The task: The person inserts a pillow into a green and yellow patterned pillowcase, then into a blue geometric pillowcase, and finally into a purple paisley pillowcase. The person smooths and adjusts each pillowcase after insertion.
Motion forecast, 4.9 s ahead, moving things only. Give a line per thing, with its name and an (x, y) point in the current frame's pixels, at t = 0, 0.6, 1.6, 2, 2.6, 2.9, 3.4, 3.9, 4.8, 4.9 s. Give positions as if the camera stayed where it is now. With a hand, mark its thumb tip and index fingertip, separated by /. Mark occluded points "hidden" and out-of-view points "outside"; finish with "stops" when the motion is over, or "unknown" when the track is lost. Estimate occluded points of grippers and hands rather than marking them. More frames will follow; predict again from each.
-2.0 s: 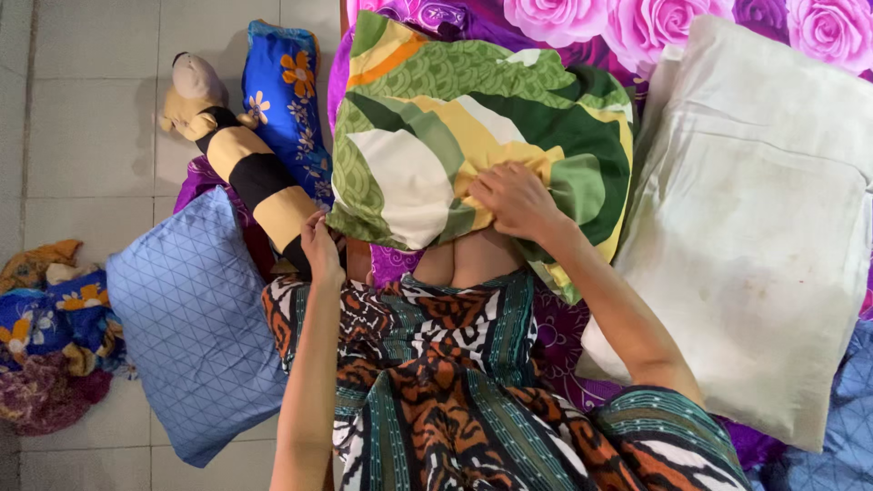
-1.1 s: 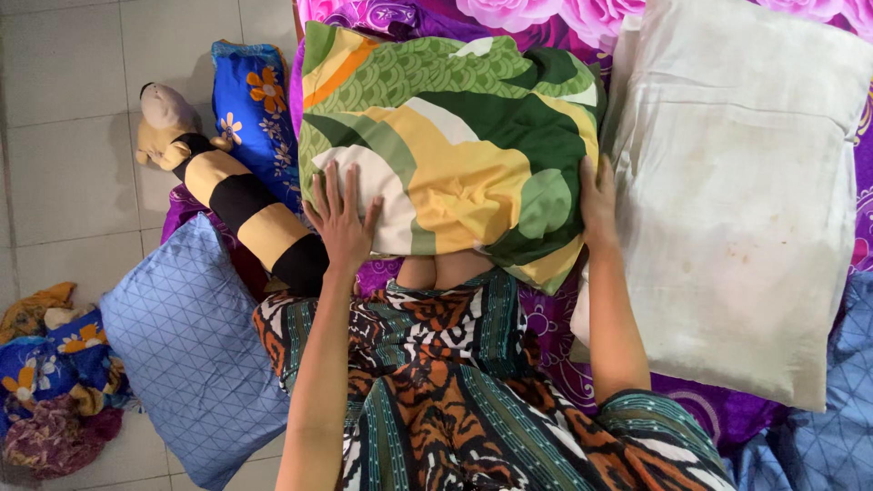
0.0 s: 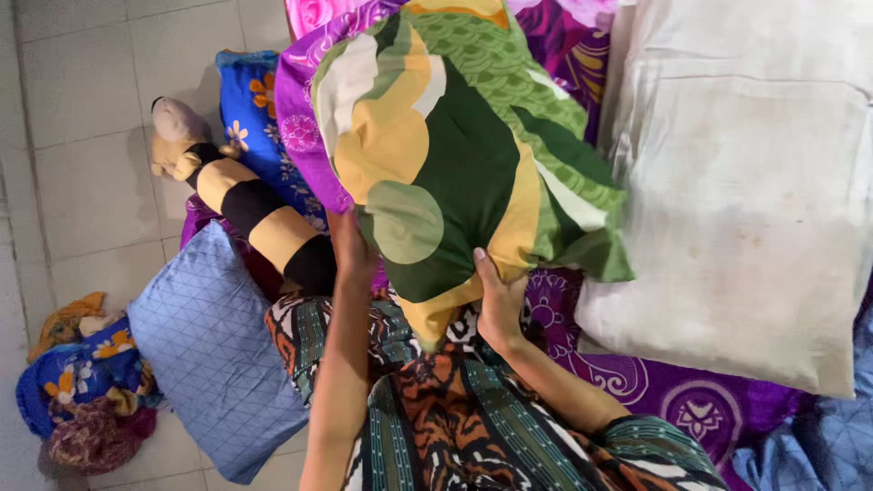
green and yellow patterned pillowcase: (457, 157) (417, 172) (426, 186) (430, 210) (414, 209) (412, 219) (413, 209) (406, 195) (416, 209) (425, 204)
left hand: (359, 200)/(345, 190) (390, 234)/(386, 216) (372, 242)/(369, 218) (372, 300)/(368, 275) (363, 323)/(355, 298) (340, 300)/(344, 267) (329, 281)/(332, 248) (351, 323)/(355, 283) (359, 368)/(346, 329) (363, 362)/(350, 331)
right hand: (477, 254)/(485, 243) (421, 298)/(414, 259) (588, 224)/(563, 196) (569, 270)/(550, 254) (519, 273)/(526, 249) (534, 271)/(536, 243) (524, 230)/(547, 198) (480, 311)/(454, 282) (527, 283)/(525, 272) (525, 283)/(501, 273)

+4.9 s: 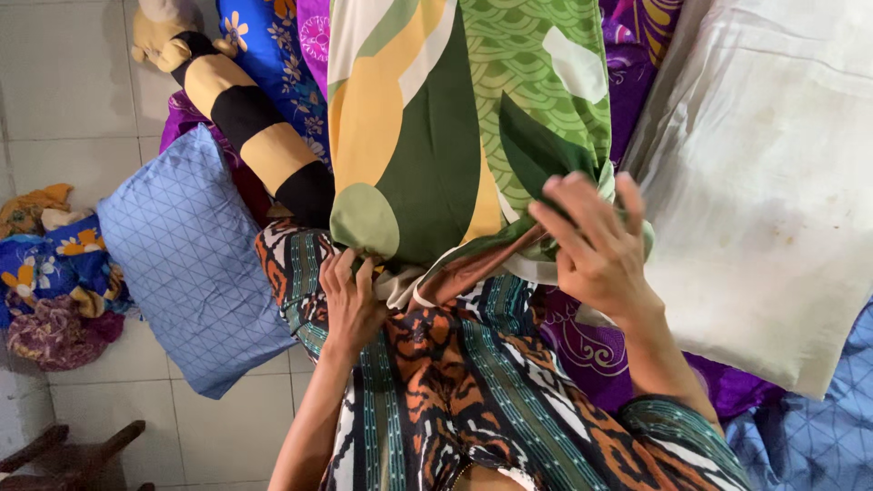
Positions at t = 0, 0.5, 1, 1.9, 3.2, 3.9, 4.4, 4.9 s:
green and yellow patterned pillowcase: (467, 143) (458, 156) (461, 157) (465, 140) (470, 119) (470, 126) (463, 136) (457, 146)
left hand: (375, 297)/(369, 263) (342, 267)/(325, 254) (386, 318)/(372, 294) (311, 220)/(318, 221) (351, 142)/(359, 145) (366, 275)/(377, 265) (350, 277)/(334, 267) (344, 279)/(339, 267)
right hand: (573, 237)/(553, 221) (560, 303)/(568, 275) (566, 291)/(570, 260) (583, 163)/(583, 159) (581, 82)/(586, 68) (580, 95)/(588, 83) (490, 175)/(507, 160) (377, 266)/(385, 271)

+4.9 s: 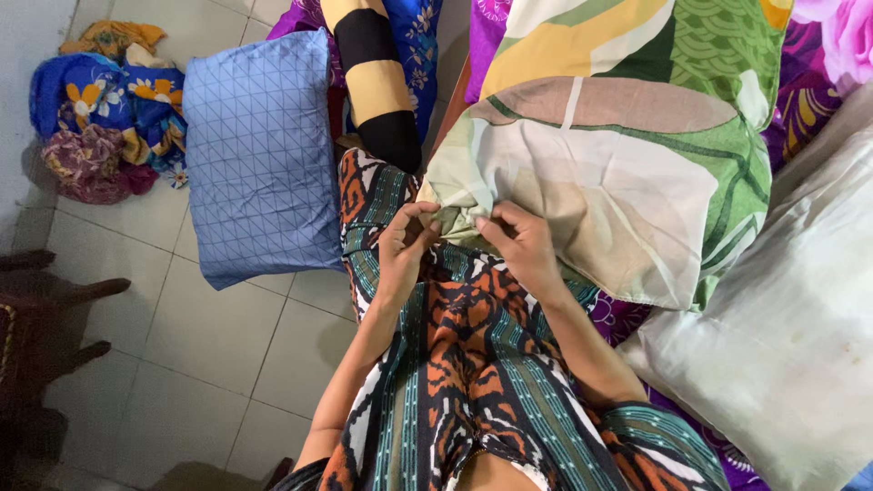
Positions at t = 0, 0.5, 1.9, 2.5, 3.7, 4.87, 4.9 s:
left hand: (436, 223)/(435, 208) (457, 241)/(453, 230) (367, 240)/(337, 232) (560, 241)/(558, 221) (621, 282)/(653, 220) (507, 163)/(501, 121) (507, 165)/(502, 124)
right hand: (478, 220)/(481, 229) (471, 238)/(462, 240) (682, 238)/(703, 228) (644, 286)/(677, 258) (737, 302)/(757, 308) (676, 236)/(709, 181) (674, 235)/(702, 180)

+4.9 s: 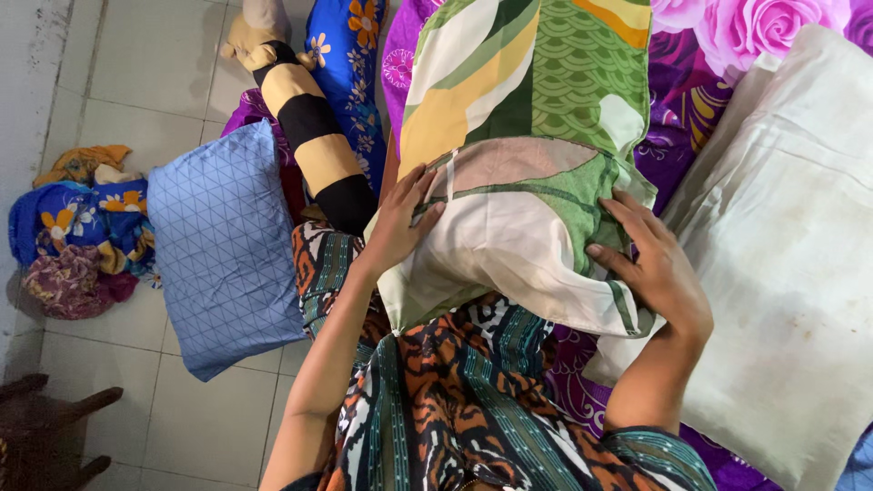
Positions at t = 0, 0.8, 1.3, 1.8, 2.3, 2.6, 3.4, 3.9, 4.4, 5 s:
green and yellow patterned pillowcase: (518, 157) (517, 154) (509, 157) (516, 148) (514, 106) outside (433, 221) (428, 237) (449, 229) (457, 230)
maroon and leopard-print pillow: hidden hidden hidden hidden hidden (448, 31) (528, 160) (528, 186) (546, 188) (546, 188)
left hand: (441, 206)/(431, 170) (390, 192)/(394, 200) (387, 151)/(394, 157) (382, 175)/(412, 181) (398, 121)/(416, 130) (360, 43)/(365, 54) (442, 99)/(440, 70) (441, 154)/(443, 104) (525, 46)/(505, 74) (566, 35)/(559, 35)
right hand: (590, 249)/(605, 197) (622, 178)/(630, 172) (626, 153)/(620, 155) (632, 179)/(648, 158) (640, 89)/(648, 69) (667, 10)/outside (502, 304)/(513, 307) (561, 117)/(556, 117) (664, 85)/(654, 91) (609, 231)/(612, 216)

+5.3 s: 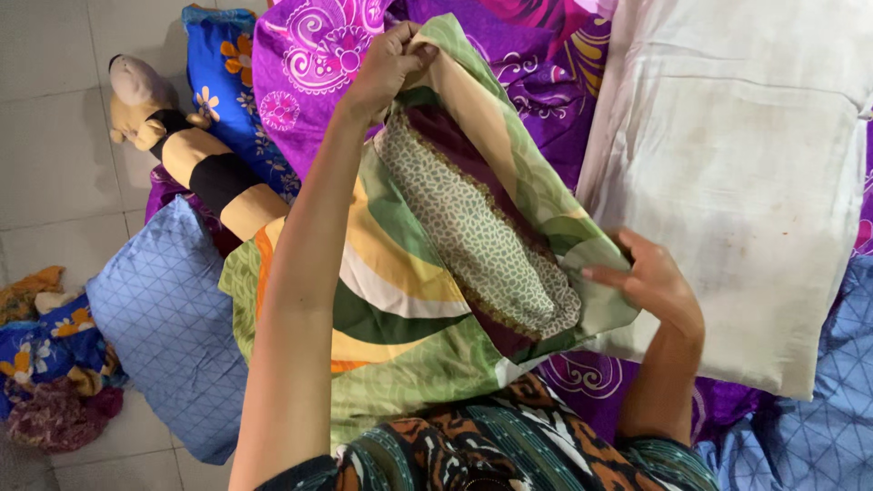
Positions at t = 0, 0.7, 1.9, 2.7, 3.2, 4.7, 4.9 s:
green and yellow patterned pillowcase: (409, 286) (391, 280) (378, 291) (392, 301) (368, 328) (361, 289) (365, 290)
maroon and leopard-print pillow: (475, 229) (475, 229) (441, 243) (462, 261) (436, 279) hidden hidden
left hand: (438, 52)/(442, 41) (344, 101)/(360, 87) (457, 200)/(463, 196) (488, 222)/(482, 196) (449, 269)/(425, 256) (331, 163)/(338, 143) (324, 156)/(325, 142)
right hand: (586, 276)/(596, 252) (518, 337)/(509, 320) (507, 354)/(500, 344) (576, 205)/(576, 204) (659, 189)/(658, 188) (445, 371)/(412, 334) (418, 260)/(397, 239)

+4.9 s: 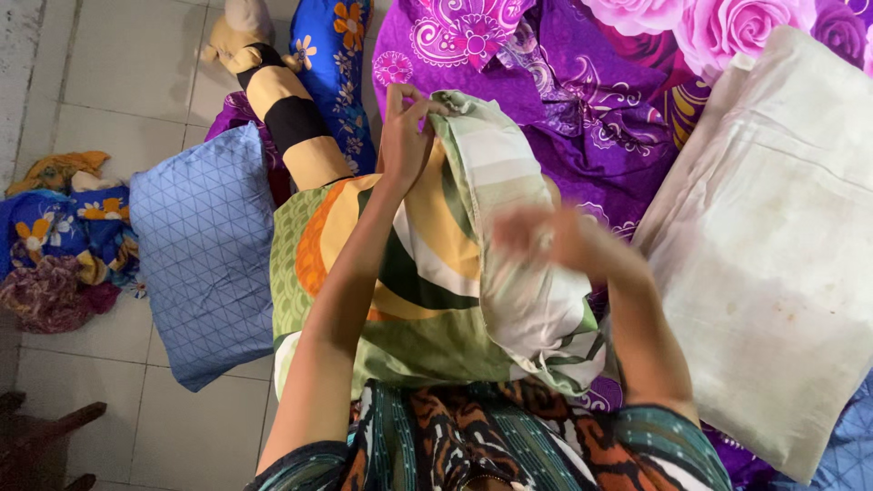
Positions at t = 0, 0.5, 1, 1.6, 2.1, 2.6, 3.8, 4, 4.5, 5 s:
green and yellow patterned pillowcase: (430, 259) (419, 266) (416, 271) (400, 257) (393, 264) (396, 266) (399, 280) stops
left hand: (434, 121)/(444, 108) (474, 164)/(453, 159) (444, 135)/(442, 131) (480, 186)/(482, 167) (453, 282)/(455, 266) (472, 346)/(478, 328) (535, 386)/(539, 378) (528, 383)/(528, 374) (523, 385)/(518, 376) (524, 386)/(527, 372)
right hand: (506, 244)/(490, 218) (485, 137)/(484, 126) (471, 163)/(468, 150) (461, 161)/(460, 132) (463, 241)/(457, 218) (507, 306)/(486, 262) (504, 310)/(498, 261) (503, 305)/(498, 263) (550, 264)/(537, 265) (549, 265)/(550, 260)

